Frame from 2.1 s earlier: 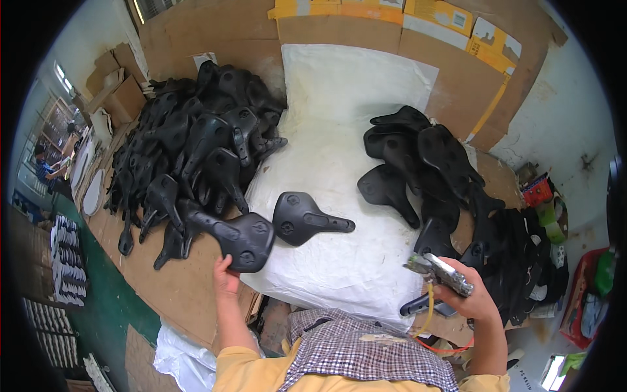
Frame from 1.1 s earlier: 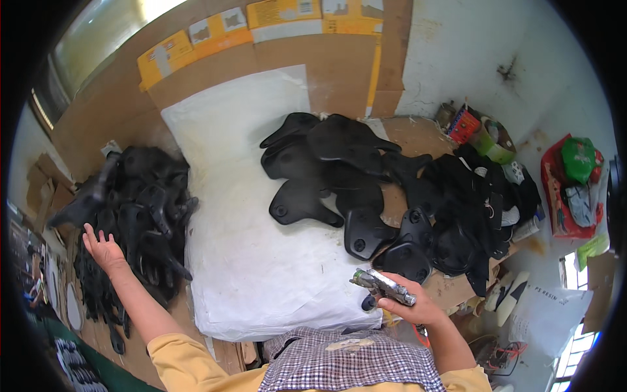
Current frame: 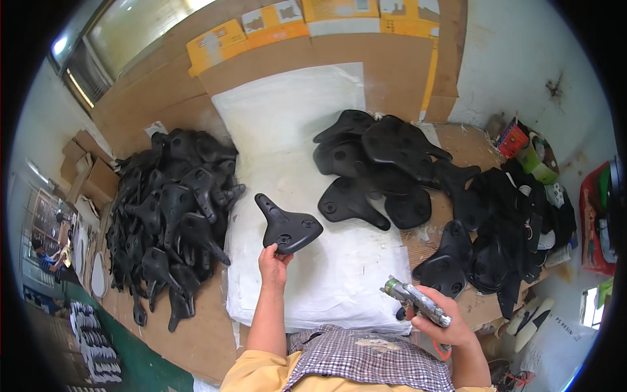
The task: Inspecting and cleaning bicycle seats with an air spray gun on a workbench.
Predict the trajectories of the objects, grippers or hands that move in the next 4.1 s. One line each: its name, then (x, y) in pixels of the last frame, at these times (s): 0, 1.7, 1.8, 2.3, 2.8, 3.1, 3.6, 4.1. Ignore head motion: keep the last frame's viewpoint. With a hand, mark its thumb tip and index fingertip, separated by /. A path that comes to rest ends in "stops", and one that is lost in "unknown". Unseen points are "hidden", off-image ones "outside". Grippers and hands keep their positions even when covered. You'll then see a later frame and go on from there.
metal spray gun: (418, 302) (370, 252) (369, 244) (373, 238) (378, 234) (359, 213) (376, 235) (383, 226)
black bicycle seat shell: (348, 202) (283, 219) (281, 221) (168, 138) hidden hidden hidden hidden
black bicycle seat shell: (342, 157) (342, 157) (342, 157) (342, 157) (289, 176) (283, 200) (167, 133) hidden
left hand: (275, 245)/(276, 243) (263, 223)/(265, 224) (261, 227)/(262, 228) (188, 179)/(192, 177) (278, 191)/(284, 190) (264, 217)/(267, 212) (190, 170)/(190, 164) (346, 151)/(342, 131)
right hand: (412, 324)/(413, 291) (359, 272)/(365, 242) (354, 268)/(362, 236) (362, 257)/(367, 232) (369, 251)/(374, 224) (348, 233)/(353, 205) (367, 251)/(371, 229) (375, 232)/(378, 224)

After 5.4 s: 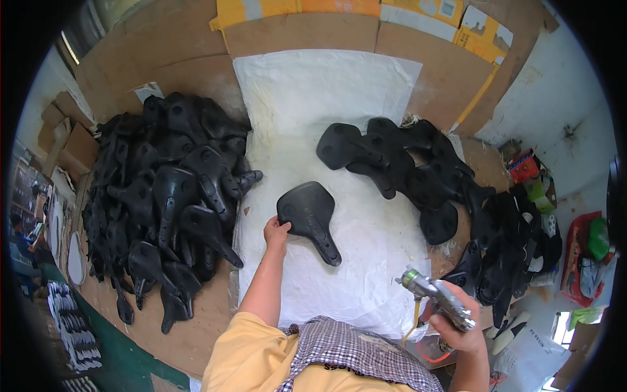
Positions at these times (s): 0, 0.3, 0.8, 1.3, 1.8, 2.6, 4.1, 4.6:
metal spray gun: (438, 297) (437, 314) (432, 308) (419, 283) (434, 260) (433, 252) (474, 275) (471, 270)
black bicycle seat shell: (310, 213) (290, 200) (273, 205) hidden hidden hidden hidden hidden
black bicycle seat shell: (437, 153) (437, 153) (437, 153) (203, 81) hidden hidden hidden hidden
black bicycle seat shell: (386, 159) (386, 159) (386, 159) (386, 159) (386, 159) (376, 139) hidden hidden
black bicycle seat shell: hidden hidden hidden hidden hidden (383, 178) (376, 156) (332, 155)
left hand: (290, 224)/(282, 216) (271, 211)/(266, 203) (245, 213)/(242, 203) (166, 126)/(162, 128) (316, 151)/(313, 154) (352, 148)/(346, 146) (356, 154)/(352, 151) (311, 155)/(309, 149)
right hand: (429, 321)/(435, 287) (430, 335)/(434, 306) (426, 327)/(430, 299) (413, 301)/(414, 276) (430, 275)/(430, 254) (427, 268)/(428, 245) (469, 289)/(471, 268) (463, 288)/(468, 262)

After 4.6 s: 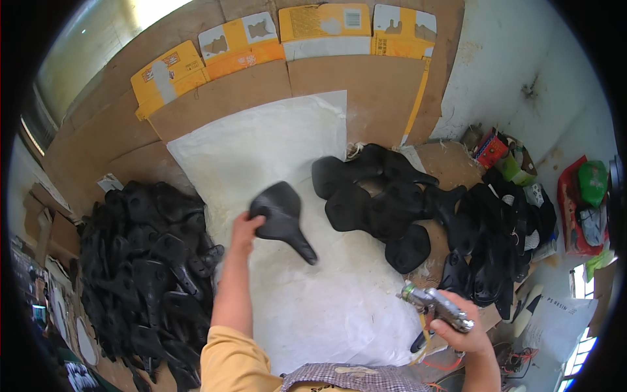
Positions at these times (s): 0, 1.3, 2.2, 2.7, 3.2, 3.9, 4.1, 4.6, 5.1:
metal spray gun: (437, 306) (434, 308) (429, 280) (436, 331) (435, 364) (493, 343) (492, 328) (477, 344) (484, 349)
black bicycle seat shell: (279, 215) (275, 234) hidden hidden hidden hidden hidden hidden hidden
black bicycle seat shell: (334, 175) (334, 175) (288, 172) (266, 239) (97, 224) hidden hidden hidden hidden
black bicycle seat shell: (452, 292) (452, 292) (452, 292) (452, 292) (452, 292) (434, 304) (399, 293) (349, 287) (352, 287)
black bicycle seat shell: (456, 270) (456, 270) (456, 270) (456, 270) (456, 270) (449, 268) (407, 249) (292, 257) (303, 251)
left hand: (261, 219)/(259, 213) (251, 235)/(250, 232) (273, 183)/(266, 181) (240, 237)/(239, 232) (166, 255)/(172, 250) (427, 294)/(416, 269) (387, 287)/(372, 269) (325, 300)/(310, 298) (332, 295)/(324, 289)
right hand: (431, 327)/(433, 297) (428, 330)/(430, 298) (423, 299)/(423, 272) (426, 354)/(430, 322) (426, 380)/(432, 355) (487, 354)/(492, 336) (487, 342)/(489, 322) (476, 359)/(472, 338) (478, 367)/(477, 342)

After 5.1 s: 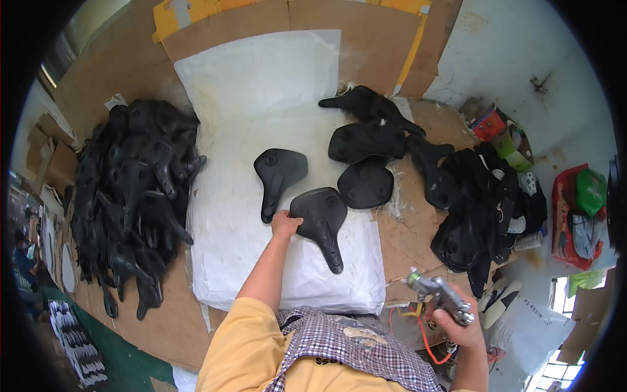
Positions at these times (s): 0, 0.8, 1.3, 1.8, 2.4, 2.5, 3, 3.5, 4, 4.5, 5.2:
metal spray gun: (442, 296) (408, 287) (413, 250) (429, 257) (425, 242) (436, 228) (439, 267) (461, 290) (436, 278) (411, 291) (453, 244)
black bicycle seat shell: (279, 172) (279, 170) (258, 163) hidden hidden hidden hidden hidden hidden hidden hidden
black bicycle seat shell: (353, 143) (353, 143) (353, 143) (353, 143) (313, 137) (304, 146) (173, 91) hidden hidden hidden hidden
black bicycle seat shell: (365, 183) (365, 183) (365, 183) (365, 183) (365, 183) (365, 183) (365, 183) (349, 183) (294, 193) (267, 202) hidden
left hand: (299, 222)/(292, 215) (291, 186)/(289, 176) (253, 171)/(251, 164) (255, 126)/(246, 117) (297, 143)/(297, 146) (284, 155)/(283, 159) (179, 142)/(185, 130) (380, 186)/(370, 174) (268, 199)/(267, 185) (240, 209)/(239, 193) (326, 141)/(321, 137)
right hand: (433, 317)/(435, 286) (400, 307)/(407, 276) (404, 276)/(405, 240) (422, 270)/(422, 249) (420, 254)/(418, 235) (431, 243)/(426, 222) (430, 285)/(431, 260) (452, 305)/(459, 279) (432, 294)/(426, 271) (406, 307)/(406, 282) (444, 257)/(447, 236)

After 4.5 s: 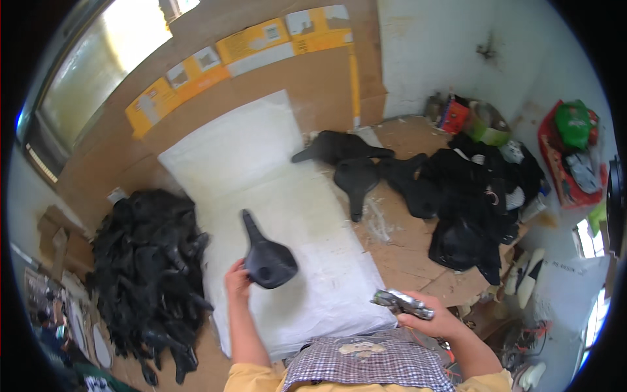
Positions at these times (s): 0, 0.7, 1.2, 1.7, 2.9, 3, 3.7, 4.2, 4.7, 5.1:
metal spray gun: (403, 304) (433, 248) (468, 213) (433, 239) (433, 217) (437, 213) (407, 215) (410, 221) (433, 249) (460, 262)
black bicycle seat shell: (357, 178) (357, 178) (364, 180) (296, 137) hidden hidden hidden hidden hidden hidden
black bicycle seat shell: (346, 147) (346, 147) (346, 147) (346, 147) (306, 172) (304, 185) hidden hidden hidden hidden
black bicycle seat shell: (315, 149) (315, 149) (315, 149) (315, 149) (315, 149) (315, 149) (327, 145) (301, 158) (203, 155) hidden
left hand: (247, 272)/(243, 258) (306, 191)/(302, 188) (343, 185)/(344, 180) (271, 156)/(271, 153) (289, 179)/(289, 175) (287, 190)/(287, 187) (326, 171)/(328, 160) (278, 161)/(277, 162) (182, 195)/(187, 185) (384, 202)/(380, 201)
right hand: (401, 320)/(397, 297) (426, 264)/(426, 243) (464, 222)/(466, 209) (427, 248)/(427, 236) (429, 237)/(425, 213) (433, 234)/(430, 204) (402, 223)/(402, 211) (407, 234)/(403, 215) (427, 265)/(427, 241) (455, 273)/(457, 255)

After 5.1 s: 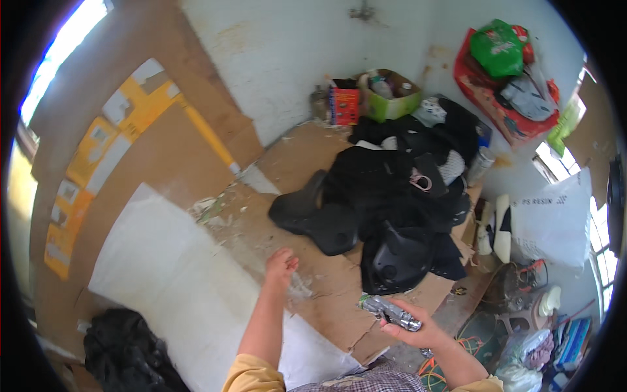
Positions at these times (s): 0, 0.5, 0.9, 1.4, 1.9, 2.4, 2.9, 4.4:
metal spray gun: (390, 313) (413, 319) (404, 363) (433, 367) (447, 365) (399, 365) outside (396, 309)
black bicycle seat shell: (330, 228) (288, 250) (271, 329) (90, 352) hidden hidden hidden hidden
black bicycle seat shell: (397, 258) (397, 258) (397, 258) (397, 258) (392, 256) (262, 352) (240, 327) hidden
left hand: (291, 250)/(289, 248) (270, 251)/(266, 246) (251, 315)/(249, 308) (222, 305)/(216, 298) (366, 254)/(359, 250) (258, 320)/(253, 315) (238, 343)/(243, 345) (267, 208)/(267, 208)
right hand: (386, 329)/(385, 303) (409, 341)/(404, 311) (399, 387)/(392, 355) (426, 383)/(429, 358) (439, 380)/(446, 358) (394, 383)/(393, 355) outside/(376, 389) (390, 322)/(390, 300)

